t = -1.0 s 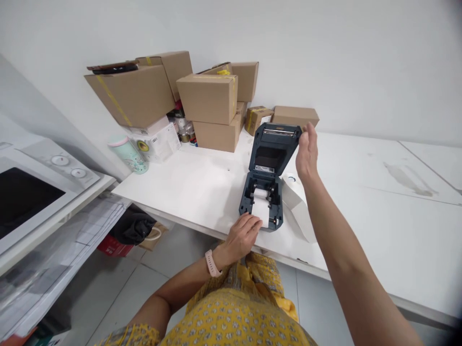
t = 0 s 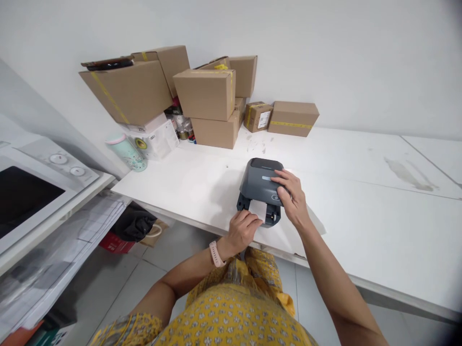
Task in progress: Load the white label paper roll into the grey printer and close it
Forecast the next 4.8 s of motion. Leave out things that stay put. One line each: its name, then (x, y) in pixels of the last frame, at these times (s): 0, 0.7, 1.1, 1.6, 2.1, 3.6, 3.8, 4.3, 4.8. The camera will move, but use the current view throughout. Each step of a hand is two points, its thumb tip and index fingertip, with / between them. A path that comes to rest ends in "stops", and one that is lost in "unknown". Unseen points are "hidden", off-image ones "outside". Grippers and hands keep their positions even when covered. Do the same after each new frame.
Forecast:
grey label printer: (261, 190) (260, 193) (261, 192) (261, 192) (261, 193) (264, 191) (263, 185) (263, 182) (260, 180)
left hand: (258, 223)/(262, 224) (252, 219)/(254, 211) (249, 199)/(251, 198) (245, 202)/(242, 197) (261, 220)/(261, 228) (239, 185)/(244, 176) (244, 173)/(245, 166) (251, 190)/(245, 172) (249, 190)/(244, 172)
right hand: (280, 187)/(270, 180) (272, 208)/(277, 193) (271, 206)/(271, 192) (273, 208)/(278, 193) (282, 212)/(272, 201) (292, 195)/(297, 177) (292, 167)/(306, 148) (283, 142)/(302, 121) (256, 188)/(255, 183)

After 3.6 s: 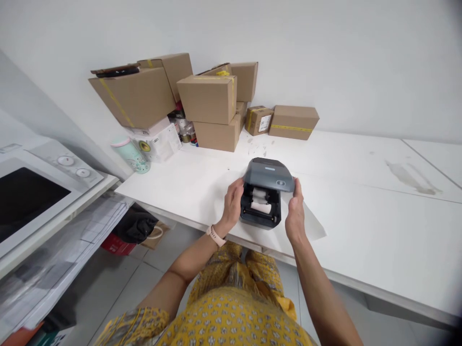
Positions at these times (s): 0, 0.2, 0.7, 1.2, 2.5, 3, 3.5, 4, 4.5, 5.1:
grey label printer: (264, 192) (263, 187) (264, 183) (259, 181) stops
small white label roll: (259, 195) (259, 195) (259, 195) (258, 192) (317, 207) stops
large white label roll: (289, 179) (289, 179) (289, 179) (289, 179) (289, 179) (290, 182) (274, 185) (257, 187) stops
left hand: (240, 187)/(245, 178) (245, 175)/(246, 169) (252, 192)/(246, 174) (250, 192)/(245, 174) (246, 191)/(246, 175) stops
right hand: (292, 197)/(297, 179) (292, 169)/(305, 152) (284, 145)/(301, 125) (257, 190)/(256, 185) (329, 207)/(333, 193) (285, 188)/(285, 178) unknown

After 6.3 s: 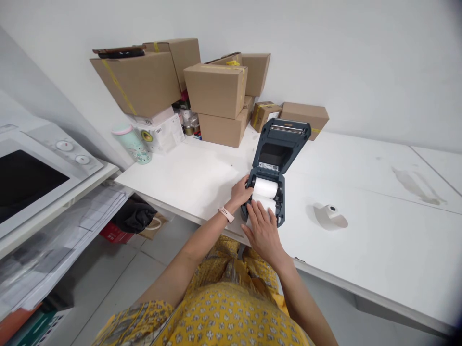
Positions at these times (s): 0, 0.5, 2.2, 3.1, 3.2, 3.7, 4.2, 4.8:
grey label printer: (269, 178) (269, 178) (267, 192) (268, 188) (269, 187) (269, 192) stops
right hand: (244, 223)/(246, 203) (244, 225)/(247, 206) (281, 217)/(275, 205) (257, 195)/(250, 182) (256, 197)/(249, 182) (271, 190)/(265, 182) (289, 218)/(276, 202) (276, 213)/(270, 202)

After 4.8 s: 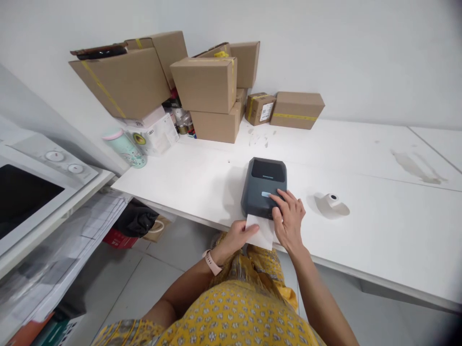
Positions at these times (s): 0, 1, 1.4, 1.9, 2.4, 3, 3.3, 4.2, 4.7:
grey label printer: (264, 188) (266, 189) (266, 188) (267, 188) (267, 185) (267, 174) stops
large white label roll: hidden hidden hidden hidden hidden (265, 182) (265, 182) (263, 182) (318, 172)
left hand: (258, 223)/(258, 229) (248, 201)/(243, 187) (250, 209)/(243, 191) (240, 204)/(243, 192) (240, 202)/(242, 190) (245, 192)/(241, 184) (244, 192)/(243, 185) (248, 187)/(250, 184) (248, 186)/(252, 185)
right hand: (276, 207)/(270, 195) (296, 209)/(295, 194) (286, 212)/(289, 199) (292, 213)/(289, 198) (291, 211)/(290, 197) (307, 135)/(312, 119) (297, 117)/(307, 109) (262, 191)/(251, 170) (314, 181)/(312, 161)

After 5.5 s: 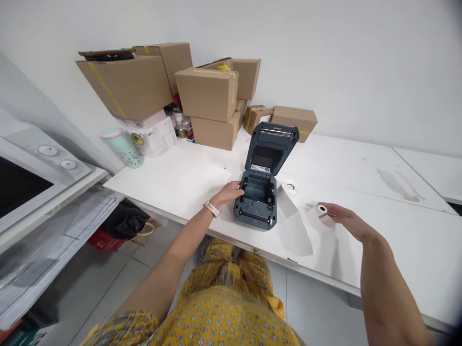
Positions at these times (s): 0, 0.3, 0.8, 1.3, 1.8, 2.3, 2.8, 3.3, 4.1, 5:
small white label roll: (322, 211) (321, 210) (256, 192) (257, 195) (256, 199) stops
left hand: (242, 193)/(248, 190) (242, 193)/(247, 190) (243, 193)/(246, 187) (242, 193)/(240, 184) (242, 193)/(240, 184) (243, 193)/(240, 185) (244, 193)/(238, 184) (242, 192)/(253, 199) (256, 207)/(258, 208) (250, 206)/(261, 211)
right hand: (328, 217)/(320, 206) (319, 210)/(315, 204) (257, 190)/(252, 181) (258, 196)/(255, 196) (254, 203)/(251, 202) (249, 211)/(250, 202) (248, 210)/(249, 202) (248, 211)/(248, 200) (249, 211)/(249, 200) (251, 217)/(248, 197)

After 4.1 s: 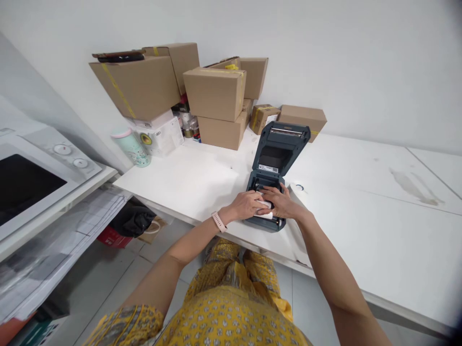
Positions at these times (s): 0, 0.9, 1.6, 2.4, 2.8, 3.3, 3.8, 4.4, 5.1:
grey label printer: (269, 183) (269, 183) (269, 183) (269, 183) (269, 183) (269, 183) (268, 185) (267, 197) (269, 196)
left hand: (264, 208)/(266, 209) (258, 206)/(269, 211) (264, 213)/(269, 215) (261, 222)/(263, 224) (262, 223)/(265, 224) (263, 225)/(264, 226) (258, 227)/(264, 227) (258, 235)/(261, 232) (252, 190)/(254, 183)
right hand: (258, 212)/(257, 201) (260, 218)/(256, 197) (261, 219)/(257, 193) (263, 207)/(256, 199) (263, 207)/(257, 200) (288, 170)/(282, 166) (305, 119)/(291, 127) (283, 215)/(273, 201) unknown

